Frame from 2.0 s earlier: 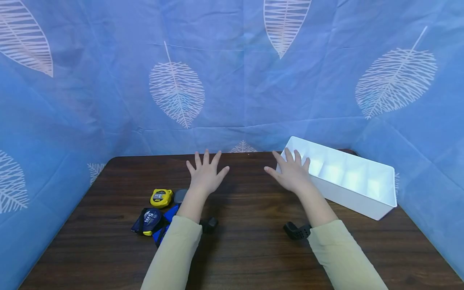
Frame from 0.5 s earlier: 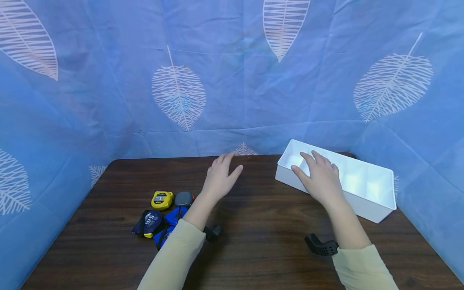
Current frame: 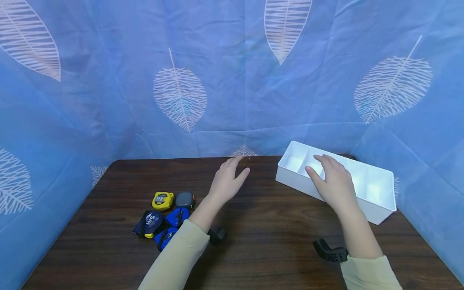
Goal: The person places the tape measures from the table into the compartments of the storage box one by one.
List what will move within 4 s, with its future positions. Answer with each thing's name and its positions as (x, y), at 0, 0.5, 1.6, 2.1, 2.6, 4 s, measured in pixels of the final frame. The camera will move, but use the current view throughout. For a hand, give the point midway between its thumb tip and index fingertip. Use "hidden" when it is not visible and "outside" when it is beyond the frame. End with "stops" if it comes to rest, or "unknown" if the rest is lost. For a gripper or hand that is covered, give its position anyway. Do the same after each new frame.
right hand: (316, 161) (334, 163) (376, 174) (395, 181) (406, 186) (396, 191)

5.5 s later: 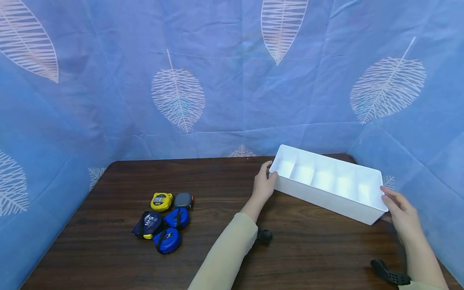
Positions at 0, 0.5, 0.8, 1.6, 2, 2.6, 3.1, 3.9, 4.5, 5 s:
white compartment storage box: (327, 182) (324, 183) (322, 184) (317, 186) (313, 187) (308, 189) (302, 191) (290, 196) (281, 197) (276, 198)
left hand: (278, 166) (277, 168) (276, 169) (271, 173) (268, 176) (263, 181) (257, 184) (245, 193) (237, 198) (231, 200)
right hand: (386, 191) (384, 191) (382, 190) (374, 189) (370, 189) (364, 189) (359, 189) (346, 190) (339, 191) (333, 192)

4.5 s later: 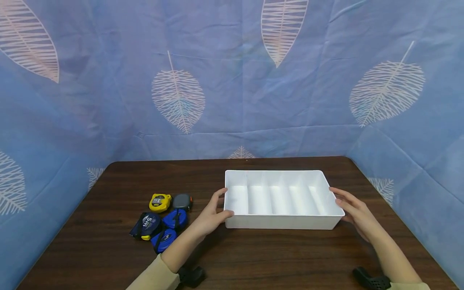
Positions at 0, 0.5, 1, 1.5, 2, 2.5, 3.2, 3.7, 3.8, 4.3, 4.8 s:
white compartment storage box: (281, 199) (275, 200) (270, 203) stops
left hand: (236, 199) (230, 201) (224, 204) (222, 206) (222, 206) (222, 205) (219, 207) (217, 210) (216, 208) (208, 200) (198, 194)
right hand: (338, 194) (332, 194) (327, 196) stops

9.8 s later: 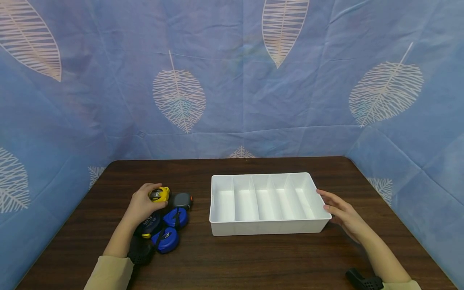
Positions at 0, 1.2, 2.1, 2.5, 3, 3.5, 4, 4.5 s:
yellow tape measure: (160, 195) (163, 191) (167, 188) (170, 188) (175, 189) (181, 190) (190, 192) (192, 193)
left hand: (170, 193) (173, 190) (178, 187) (181, 187) (187, 188) (193, 188) (202, 191) (205, 193)

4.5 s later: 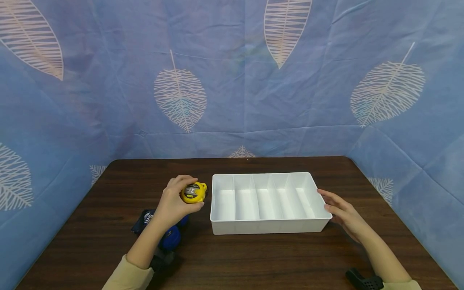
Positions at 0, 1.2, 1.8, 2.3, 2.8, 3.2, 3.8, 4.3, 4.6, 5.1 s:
yellow tape measure: (194, 193) (210, 195) (218, 198) (221, 202) (222, 204) (221, 204) (224, 215) stops
left hand: (206, 192) (222, 194) (228, 198) (232, 203) (233, 205) (234, 206) (235, 208) (235, 209) (234, 209) (230, 207)

